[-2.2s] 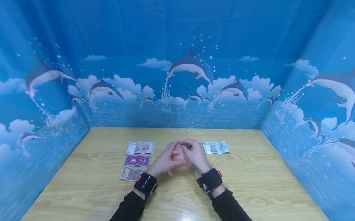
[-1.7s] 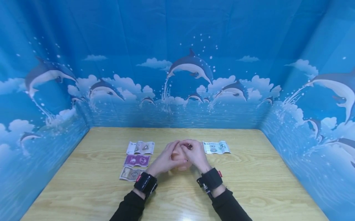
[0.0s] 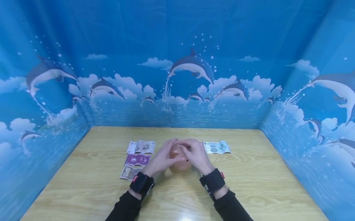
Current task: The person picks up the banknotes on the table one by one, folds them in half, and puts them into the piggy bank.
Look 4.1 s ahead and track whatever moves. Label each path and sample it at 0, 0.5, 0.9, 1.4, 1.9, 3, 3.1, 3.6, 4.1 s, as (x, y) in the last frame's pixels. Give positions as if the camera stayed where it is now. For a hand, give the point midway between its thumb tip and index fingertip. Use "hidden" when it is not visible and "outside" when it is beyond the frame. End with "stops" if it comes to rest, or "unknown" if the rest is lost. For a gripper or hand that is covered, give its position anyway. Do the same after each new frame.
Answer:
brown banknote: (131, 173) (131, 173) (131, 173) (131, 173) (131, 173) (136, 172) (136, 171) (140, 162) (142, 160)
left hand: (180, 148) (167, 152) (155, 156) (138, 158) (126, 166) (131, 164) (131, 163) (134, 158) (135, 155)
right hand: (179, 145) (171, 150) (160, 157) (150, 173) (145, 177) (144, 179) (145, 177) (148, 162) (149, 156)

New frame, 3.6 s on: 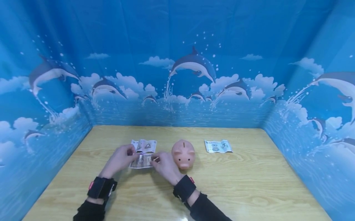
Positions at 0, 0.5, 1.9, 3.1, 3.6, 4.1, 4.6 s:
brown banknote: (141, 161) (143, 159) (148, 149) (150, 148) stops
left hand: (135, 157) (137, 154) (143, 146) (146, 145) (146, 146) stops
right hand: (149, 161) (151, 155) (152, 149) (153, 146) (152, 148) stops

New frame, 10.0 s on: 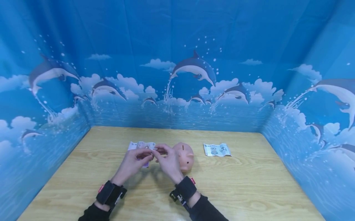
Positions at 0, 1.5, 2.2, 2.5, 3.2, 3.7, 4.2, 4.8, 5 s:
brown banknote: (153, 152) (153, 151) (153, 150) (154, 149) (156, 147) (161, 146) (169, 141) (177, 137) (178, 139)
left hand: (153, 155) (152, 155) (154, 155) (154, 155) (155, 154) (160, 151) (168, 146) (175, 142) (176, 143)
right hand: (152, 149) (153, 148) (152, 149) (152, 149) (153, 148) (158, 146) (166, 142) (174, 138) (175, 139)

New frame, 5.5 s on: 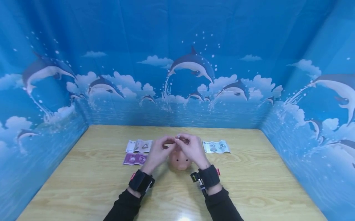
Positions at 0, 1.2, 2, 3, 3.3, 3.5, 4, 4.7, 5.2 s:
brown banknote: (177, 138) (185, 139) (183, 140) (183, 140) (182, 140) (182, 141) hidden hidden hidden
left hand: (176, 142) (182, 150) stops
right hand: (174, 139) (182, 139) (181, 140) (180, 142) (180, 142) (179, 143) (178, 142) (179, 145) (178, 146)

